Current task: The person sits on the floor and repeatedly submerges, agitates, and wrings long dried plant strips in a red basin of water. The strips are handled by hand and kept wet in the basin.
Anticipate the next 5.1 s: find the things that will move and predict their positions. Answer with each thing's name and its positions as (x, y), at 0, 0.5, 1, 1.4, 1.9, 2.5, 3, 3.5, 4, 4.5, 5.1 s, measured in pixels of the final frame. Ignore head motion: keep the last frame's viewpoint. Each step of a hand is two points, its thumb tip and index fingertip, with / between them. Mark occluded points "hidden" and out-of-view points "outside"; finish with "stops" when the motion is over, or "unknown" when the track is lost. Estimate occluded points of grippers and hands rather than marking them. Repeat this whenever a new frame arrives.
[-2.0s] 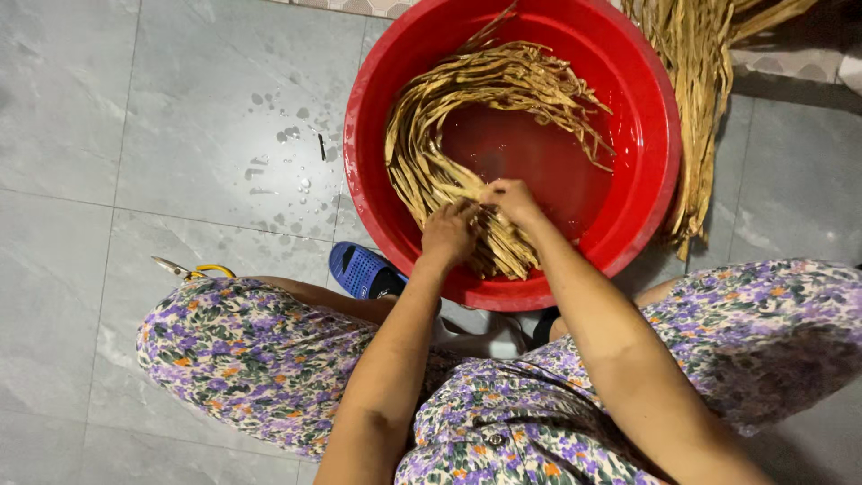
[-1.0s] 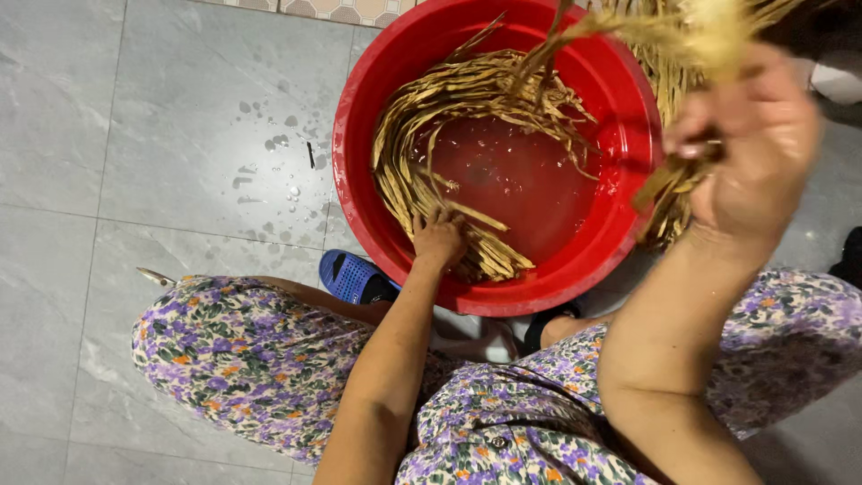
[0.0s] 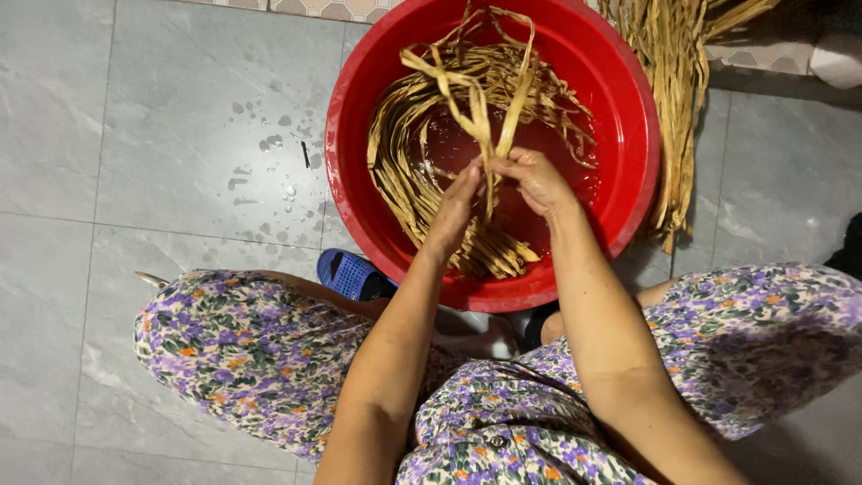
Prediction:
small bunch of dried plant strips: (488, 119) (468, 133) (469, 125) (523, 130) (420, 112) (546, 167) (462, 139) (479, 132) (488, 153) (412, 105) (516, 170)
left hand: (473, 173)/(480, 163) (466, 178)/(473, 182) (481, 199)/(487, 195) (495, 210)/(501, 229) (422, 181)/(427, 162) (494, 222)/(500, 238) (471, 212)/(478, 225) (406, 183)/(422, 182) (476, 232)/(486, 239) (390, 173)/(399, 178) (448, 203)/(466, 220)
right hand: (493, 162)/(485, 159) (473, 176)/(466, 170) (473, 172)/(465, 175) (523, 148)/(517, 138) (558, 124)/(540, 141) (556, 129)/(545, 127) (454, 167)/(453, 167) (602, 112)/(577, 116) (477, 154)/(472, 161) (533, 123)/(504, 138) (585, 113)/(569, 115)

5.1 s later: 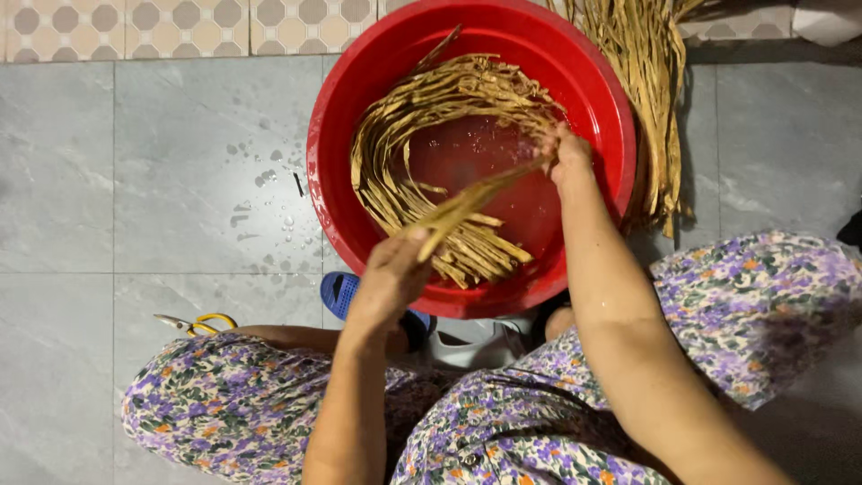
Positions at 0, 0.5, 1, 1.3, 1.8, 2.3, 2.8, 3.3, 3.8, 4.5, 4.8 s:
small bunch of dried plant strips: (492, 186) (411, 151) (488, 155) (441, 146) (495, 155) (434, 154) (476, 164) (436, 196) outside (637, 95) hidden
left hand: (419, 232)/(441, 245) (447, 222)/(448, 207) (439, 222)/(442, 211) (439, 208)/(432, 192) (475, 227)/(480, 249) (437, 220)/(434, 211) (446, 208)/(459, 224) (377, 167)/(379, 162) (374, 167)/(387, 157) (388, 187)/(395, 176) (345, 190)/(341, 177)
right hand: (557, 118)/(543, 121) (423, 196)/(416, 197) (515, 184)/(516, 185) (443, 180)/(434, 177) (489, 162)/(485, 153) (412, 194)/(407, 200) (482, 185)/(484, 194) (472, 212)/(475, 211) outside (641, 168)/(647, 153) (600, 95)/(603, 91)

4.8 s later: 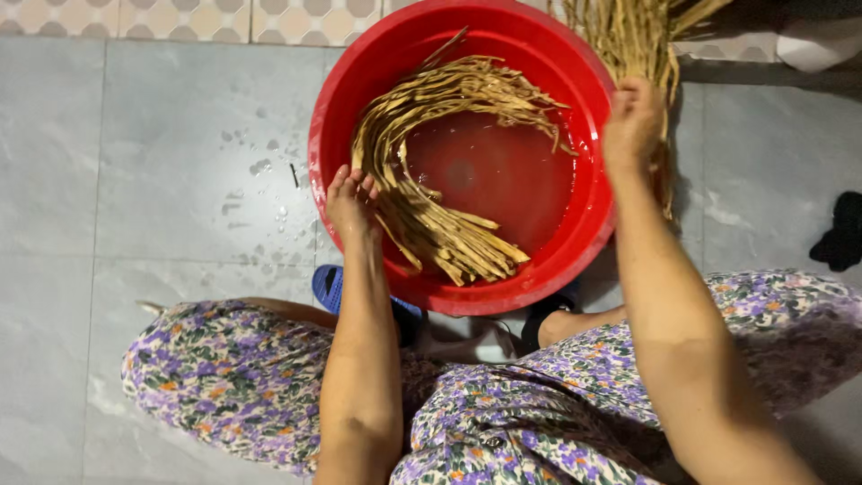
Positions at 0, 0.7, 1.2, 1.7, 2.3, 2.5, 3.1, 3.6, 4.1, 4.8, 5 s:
small bunch of dried plant strips: hidden (424, 169) (437, 164) (536, 63) (486, 112) (502, 129) (487, 111) (472, 123) (459, 117) (438, 133) (441, 129)
left hand: (349, 177)/(345, 164) (447, 232)/(454, 206) (444, 224)/(438, 216) (453, 227)/(442, 209) (449, 212)/(447, 203) (445, 211)/(443, 201) (465, 178)/(470, 166) (455, 191)/(471, 191) (462, 205)/(470, 207) (409, 214)/(417, 210) (438, 209)/(445, 213)
right hand: (610, 96)/(613, 92) (456, 193)/(456, 197) (475, 185)/(477, 181) (624, 156)/(623, 121) (493, 188)/(494, 178) (517, 187)/(526, 194) (481, 140)/(470, 128) (478, 147)/(460, 144) (449, 175)/(442, 169) (536, 103)/(506, 123) (424, 171)/(417, 166)

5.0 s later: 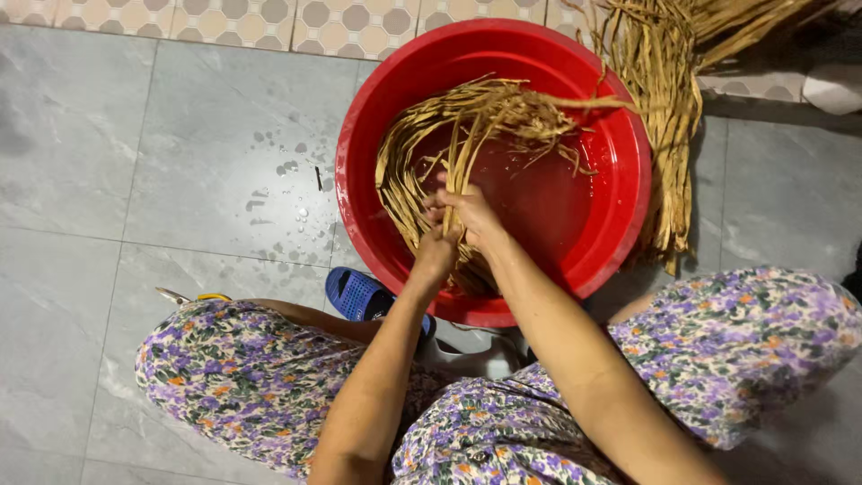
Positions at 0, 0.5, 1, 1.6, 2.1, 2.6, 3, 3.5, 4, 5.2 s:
small bunch of dried plant strips: (467, 145) (465, 200) (478, 162) (412, 142) (506, 210) (434, 145) (502, 167) (456, 152) (464, 167) (408, 153)
left hand: (458, 224)/(465, 228) (357, 230)/(375, 233) (474, 248)/(474, 267) (398, 219)/(408, 221) (439, 250)/(452, 254) (437, 215)/(440, 214) (471, 244)/(478, 247) (444, 211)/(468, 216) (476, 245)/(480, 269) (398, 215)/(412, 223)
right hand: (447, 185)/(441, 179) (599, 151)/(579, 151) (460, 188)/(457, 185) (509, 159)/(499, 155) (537, 170)/(533, 165) (450, 180)/(441, 198) (490, 156)/(473, 167) (458, 183)/(444, 188) (465, 201)/(456, 205) (528, 153)/(511, 165)

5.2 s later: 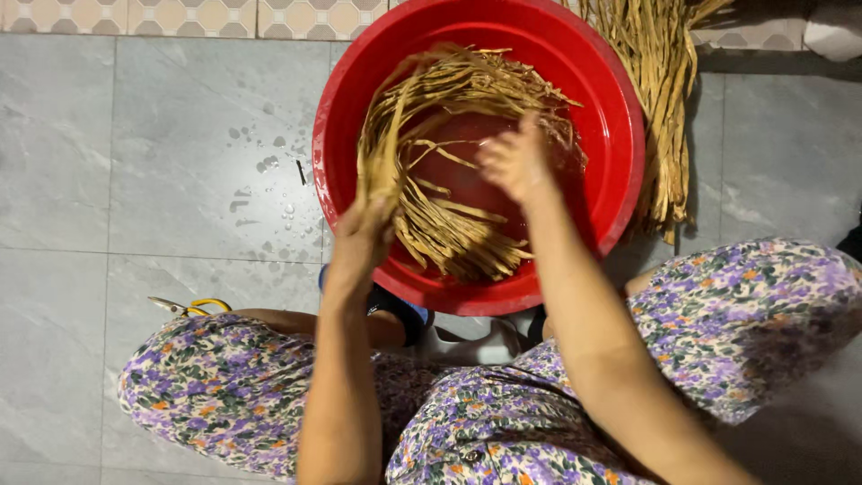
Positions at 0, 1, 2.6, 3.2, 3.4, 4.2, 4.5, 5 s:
small bunch of dried plant strips: (389, 135) (493, 151) hidden (665, 92) (656, 63) hidden hidden hidden
small bunch of dried plant strips: hidden hidden hidden hidden hidden (425, 190) (421, 159) (431, 157)
left hand: (384, 201)/(400, 208) (466, 216)/(466, 206) (410, 150)/(428, 141) (418, 165)/(429, 159) (446, 188)/(449, 179) (409, 187)/(410, 179) (440, 206)/(441, 196) (438, 220)/(439, 192)
right hand: (516, 125)/(500, 138) (529, 183)/(528, 185) unknown

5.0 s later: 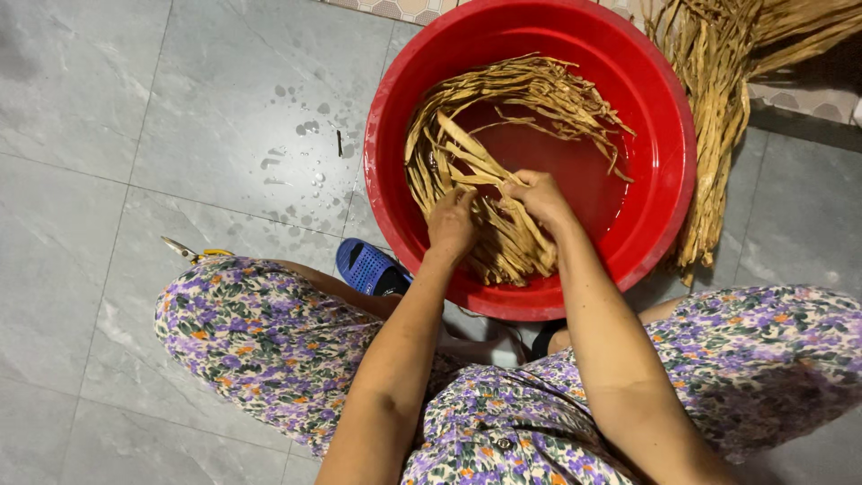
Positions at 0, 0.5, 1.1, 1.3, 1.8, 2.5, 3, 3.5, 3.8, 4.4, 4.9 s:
small bunch of dried plant strips: (471, 155) (466, 155) (633, 82) (664, 47) (547, 157) (557, 86) (515, 105) (530, 186) (464, 131) (509, 186) (421, 64)
left hand: (466, 219)/(472, 191) (473, 206)/(474, 185) (475, 225)/(479, 204) (479, 218)/(480, 200) (501, 192)/(496, 171) (529, 175)/(515, 194) (502, 188)/(507, 193) (461, 210)/(466, 229) (426, 192)/(436, 203) (421, 198)/(436, 219) (288, 167)/(324, 171)
right hand: (501, 184)/(498, 189) (499, 192)/(496, 194) (665, 118)/(653, 120) (673, 100)/(670, 104) (547, 182)/(550, 195) (538, 110)/(531, 104) (501, 147)/(500, 130) (593, 144)/(586, 136) (600, 129)/(561, 136) (583, 148)/(571, 147) (670, 80)/(642, 67)

